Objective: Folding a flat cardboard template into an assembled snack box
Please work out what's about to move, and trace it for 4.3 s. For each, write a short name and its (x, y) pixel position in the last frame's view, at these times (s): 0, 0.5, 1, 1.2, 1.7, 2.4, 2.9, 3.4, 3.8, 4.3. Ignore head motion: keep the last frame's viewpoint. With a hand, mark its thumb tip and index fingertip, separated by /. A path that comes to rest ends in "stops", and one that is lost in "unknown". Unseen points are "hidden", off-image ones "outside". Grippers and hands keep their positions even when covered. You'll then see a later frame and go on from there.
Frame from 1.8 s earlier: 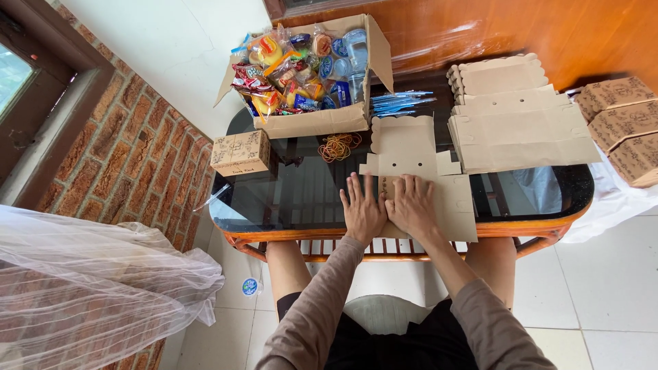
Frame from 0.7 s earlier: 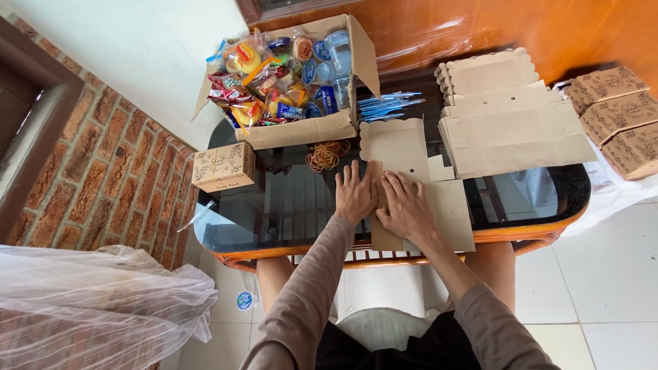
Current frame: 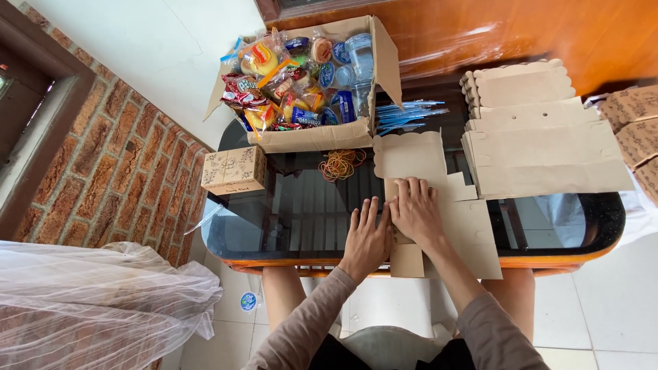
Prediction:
left hand: (389, 228)/(389, 205) (388, 204)/(390, 186) (413, 249)/(393, 204) (410, 237)/(393, 203) (387, 226)/(387, 205) (383, 187)/(386, 168) (385, 166)/(385, 149) (388, 182)/(385, 167) (387, 180)/(383, 160) (390, 181)/(379, 153)
right hand: (396, 200)/(397, 188) (397, 200)/(397, 189) (398, 200)/(397, 188) (398, 198)/(397, 186) (398, 196)/(398, 187) (395, 197)/(391, 173) (394, 199)/(392, 177) (393, 200)/(391, 175) (395, 199)/(391, 176) (396, 202)/(396, 180)

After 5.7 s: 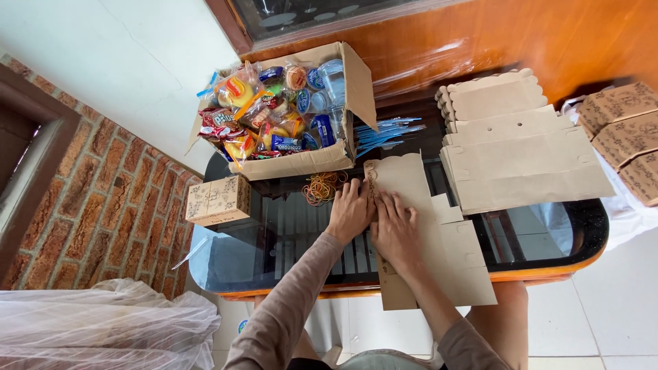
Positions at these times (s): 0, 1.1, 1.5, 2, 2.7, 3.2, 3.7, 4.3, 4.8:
brown cardboard snack box template: (412, 226) (412, 231) (411, 231) (428, 228) (432, 226) (425, 227) (403, 227) (404, 226) (398, 224)
left hand: (372, 200)/(367, 180) (376, 215)/(372, 193) (400, 261)/(386, 232) (411, 254)/(399, 224) (415, 249)/(404, 219) (408, 254)/(397, 223) (386, 251)/(376, 222) (450, 320)/(438, 277) (396, 255)/(385, 228)
right hand: (378, 222)/(377, 199) (390, 216)/(398, 194) (392, 217)/(396, 192) (408, 219)/(418, 193) (412, 216)/(421, 189) (406, 219)/(415, 192) (397, 239)/(399, 213) (421, 234)/(409, 216) (414, 237)/(408, 220)

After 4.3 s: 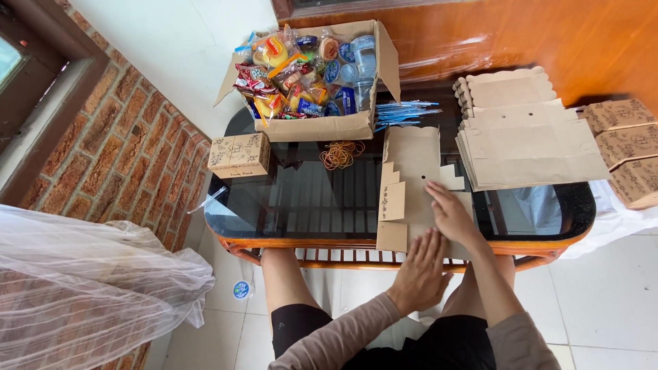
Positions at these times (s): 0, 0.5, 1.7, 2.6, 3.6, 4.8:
left hand: (454, 273)/(446, 238) (408, 219)/(401, 193) (412, 251)/(411, 215) (395, 208)/(401, 199) (398, 218)/(396, 195) (430, 231)/(425, 197)
right hand: (433, 202)/(423, 186) (427, 203)/(423, 188) (412, 240)/(419, 213) (432, 217)/(425, 194) (426, 234)/(449, 211) (435, 239)/(467, 192)

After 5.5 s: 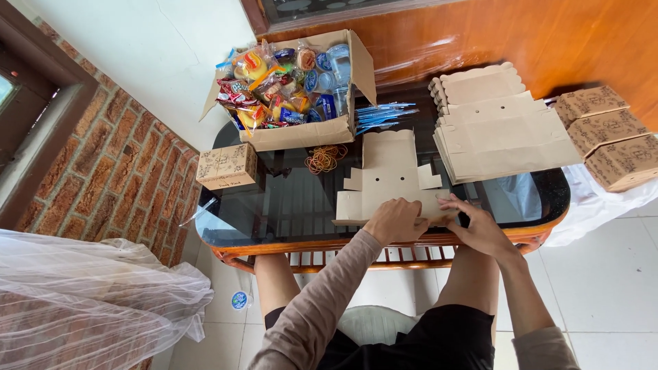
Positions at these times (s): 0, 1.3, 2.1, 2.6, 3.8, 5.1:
left hand: (425, 225)/(413, 218) (425, 203)/(418, 207) (422, 206)/(421, 207) (425, 207)/(419, 206) (416, 205)/(420, 210) (421, 209)/(421, 210)
right hand: (447, 224)/(438, 210) (441, 208)/(456, 209) (430, 207)/(421, 211) (430, 203)/(419, 210) (425, 206)/(421, 211) (422, 211)/(420, 215)

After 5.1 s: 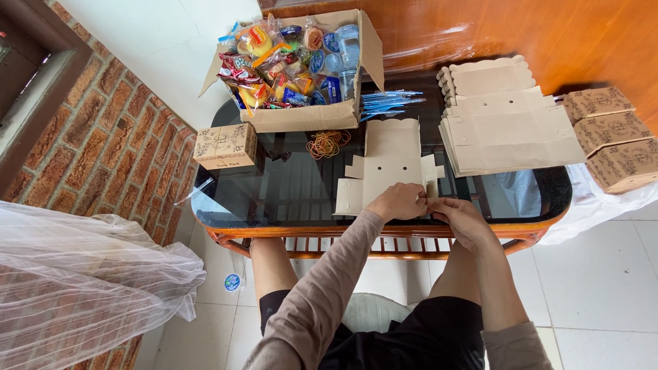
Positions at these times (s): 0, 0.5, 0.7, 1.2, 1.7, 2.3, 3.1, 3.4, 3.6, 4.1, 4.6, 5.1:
left hand: (424, 201)/(423, 201) (424, 200)/(422, 202) (421, 199)/(422, 203) (422, 198)/(420, 203) (419, 199)/(416, 207) (423, 202)/(421, 201) (423, 205)/(422, 200) (423, 203)/(420, 199) (424, 196)/(422, 200) (430, 197)/(420, 208) (432, 199)/(428, 197) (420, 216)/(404, 219)
right hand: (426, 202)/(423, 206) (431, 198)/(424, 201) (431, 198)/(424, 201) (430, 199)/(423, 202) (428, 198)/(423, 202) (432, 197)/(426, 199) (429, 196)/(424, 201) (430, 197)/(424, 199) (428, 199)/(422, 201) (423, 213)/(423, 203) (426, 215)/(430, 189) (421, 213)/(424, 210)

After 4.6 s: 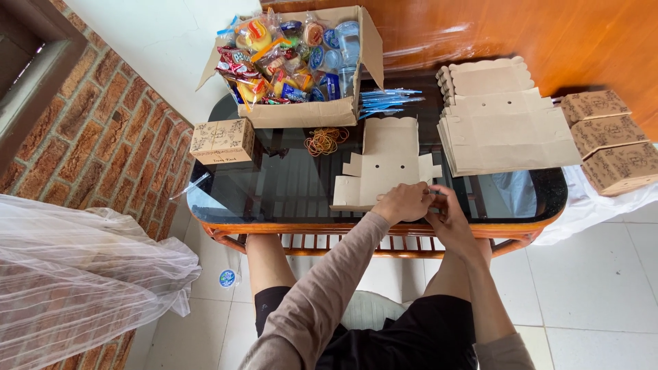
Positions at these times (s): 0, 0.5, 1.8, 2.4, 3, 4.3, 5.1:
left hand: (430, 196)/(426, 195) (417, 214)/(401, 216) (341, 203)/(346, 199) (361, 190)/(364, 190) (349, 185)/(362, 172) (352, 187)/(342, 183) (351, 183)/(344, 160)
right hand: (423, 213)/(428, 187) (419, 211)/(422, 208) (362, 214)/(373, 215) (356, 215)/(379, 218) (360, 189)/(374, 211) (364, 188)/(369, 202) (359, 187)/(367, 197)

